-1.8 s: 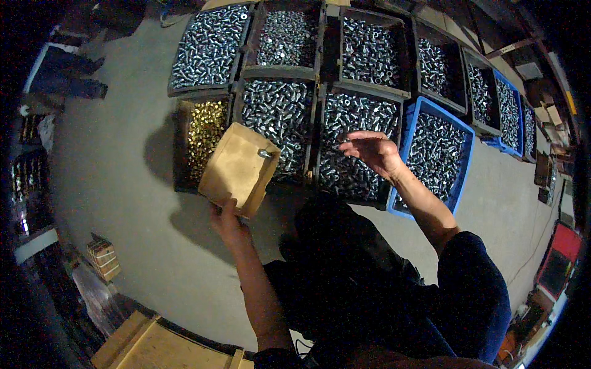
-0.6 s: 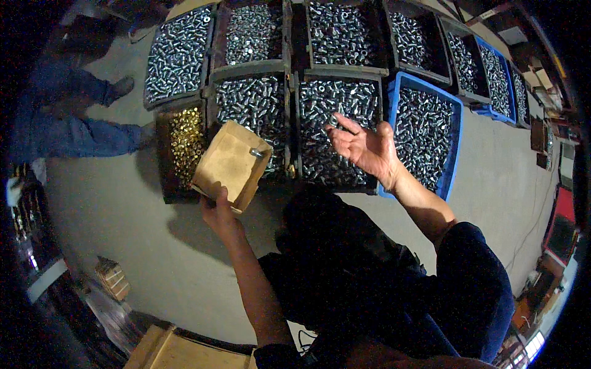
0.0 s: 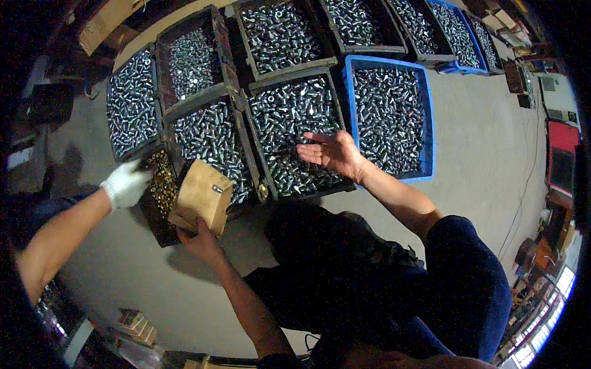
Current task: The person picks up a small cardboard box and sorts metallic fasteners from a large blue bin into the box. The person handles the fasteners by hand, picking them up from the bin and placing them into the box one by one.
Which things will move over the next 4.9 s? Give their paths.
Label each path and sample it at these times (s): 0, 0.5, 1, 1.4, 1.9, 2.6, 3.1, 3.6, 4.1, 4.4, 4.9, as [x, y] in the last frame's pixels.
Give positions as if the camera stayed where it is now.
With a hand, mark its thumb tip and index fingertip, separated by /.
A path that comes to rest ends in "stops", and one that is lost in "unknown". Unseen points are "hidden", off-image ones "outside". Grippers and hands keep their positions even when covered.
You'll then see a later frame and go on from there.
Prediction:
small cardboard box: [202, 197] [193, 205] [196, 206] [196, 205] [197, 201] [202, 214] [242, 219] [300, 212] [303, 211] [308, 209] [299, 213]
silver metal fastener: [217, 189] [205, 197] hidden hidden hidden hidden hidden hidden hidden hidden hidden
left hand: [198, 215]/[180, 216] [197, 220]/[176, 226] [210, 223]/[182, 226] [208, 223]/[183, 224] [205, 224]/[185, 227] [201, 235]/[186, 243] [225, 234]/[211, 236] [277, 232]/[262, 225] [279, 231]/[262, 227] [283, 228]/[271, 221] [275, 229]/[269, 226]
right hand: [330, 129]/[306, 135] [314, 145]/[306, 136] [313, 147]/[306, 138] [314, 147]/[307, 134] [317, 163]/[308, 145] [320, 156]/[313, 142] [318, 156]/[310, 144] [323, 147]/[316, 139] [327, 146]/[318, 135] [330, 148]/[320, 135] [326, 153]/[317, 138]

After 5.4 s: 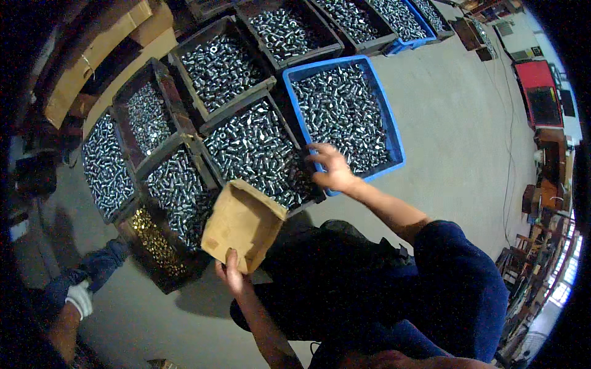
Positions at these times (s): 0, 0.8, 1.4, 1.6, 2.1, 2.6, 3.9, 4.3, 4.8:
small cardboard box: [243, 226] [185, 220] [173, 244] [170, 267] [176, 284] [213, 251] [221, 231] [247, 217] [263, 211]
left hand: [231, 251]/[225, 246] [191, 250]/[184, 245] [186, 277]/[182, 268] [186, 293]/[184, 284] [192, 307]/[187, 297] [209, 284]/[207, 277] [220, 263]/[211, 256] [239, 245]/[224, 238] [252, 236]/[241, 228]
right hand: [318, 174]/[311, 160] [351, 112]/[351, 108] [286, 155]/[270, 145] [290, 154]/[271, 145] [289, 152]/[281, 146] [293, 148]/[286, 144] [269, 124]/[267, 130] [271, 131]/[264, 134] [261, 211]/[242, 212]

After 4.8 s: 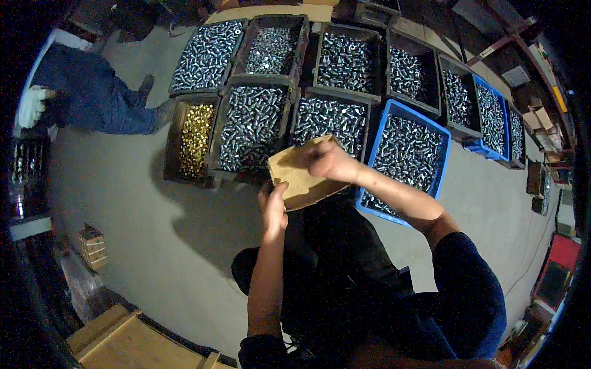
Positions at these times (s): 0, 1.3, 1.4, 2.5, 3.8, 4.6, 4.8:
small cardboard box: [307, 173] [281, 166] [281, 167] [298, 165] [298, 166] [289, 168] [282, 159]
silver metal fastener: hidden [271, 164] [272, 165] hidden [289, 164] [284, 162] [278, 155]
silver metal fastener: hidden [310, 162] [310, 164] hidden hidden [315, 164] [316, 151]
silver metal fastener: hidden hidden hidden hidden hidden [304, 160] [306, 148]
left hand: [284, 183]/[279, 174] [260, 188]/[253, 178] [262, 187]/[256, 176] [277, 180]/[271, 171] [278, 179]/[271, 172] [268, 186]/[260, 177] [263, 184]/[255, 175]
right hand: [311, 168]/[296, 159] [335, 135]/[330, 131] [336, 130]/[331, 127] [305, 166]/[296, 162] [306, 161]/[296, 150] [326, 135]/[310, 129] [353, 137]/[348, 131]

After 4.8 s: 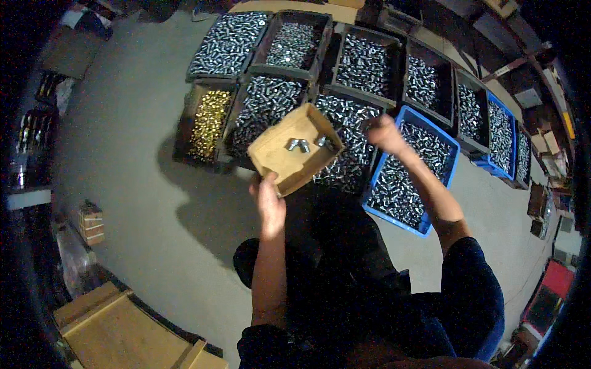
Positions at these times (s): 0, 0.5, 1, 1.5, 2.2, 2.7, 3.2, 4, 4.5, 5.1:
right hand: [367, 136]/[362, 131] [351, 166]/[348, 158] [347, 156]/[347, 148] [367, 117]/[363, 123] [353, 156]/[350, 153] [346, 166]/[344, 160] [347, 167]/[341, 156] [355, 135]/[350, 131] [353, 149]/[349, 146] [340, 150]/[326, 144]

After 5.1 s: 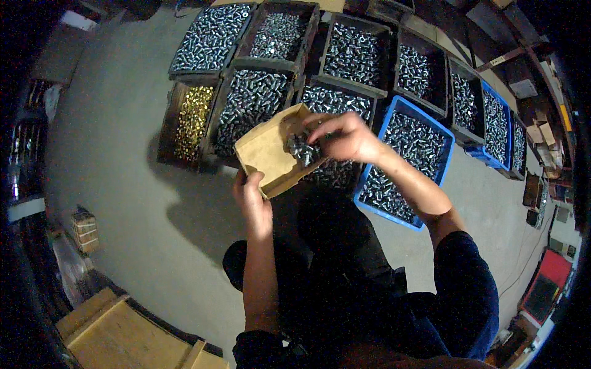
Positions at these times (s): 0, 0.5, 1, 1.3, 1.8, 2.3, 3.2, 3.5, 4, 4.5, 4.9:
silver metal fastener: hidden hidden hidden hidden hidden hidden [332, 112] [284, 114] [294, 113] [288, 119] hidden
left hand: [259, 173]/[252, 158] [253, 175]/[246, 161] [257, 172]/[249, 157] [259, 171]/[251, 156] [252, 174]/[248, 159] [252, 175]/[245, 162] [257, 176]/[253, 161] [246, 175]/[244, 162] [257, 173]/[253, 160] [254, 177]/[247, 161] [259, 178]/[254, 160]
right hand: [330, 146]/[315, 140] [327, 152]/[333, 146] [347, 125]/[338, 126] [354, 123]/[333, 119] [349, 140]/[344, 132] [333, 150]/[333, 145] [338, 118]/[325, 108] [321, 145]/[319, 140] [332, 140]/[327, 136] [341, 132]/[336, 130] [333, 142]/[312, 129]

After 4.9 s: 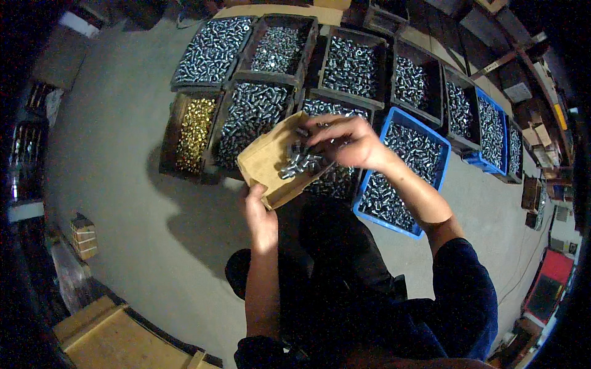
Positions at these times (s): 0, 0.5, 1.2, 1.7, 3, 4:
left hand: [263, 187]/[258, 171] [263, 189]/[263, 189] [262, 186]/[262, 171] [262, 184]/[258, 169] [268, 182]/[264, 166] [265, 188]/[261, 172]
right hand: [335, 153]/[315, 141] [342, 156]/[344, 146] [348, 148]/[345, 144] [351, 156]/[351, 151] [369, 140]/[348, 137] [349, 143]/[348, 136]

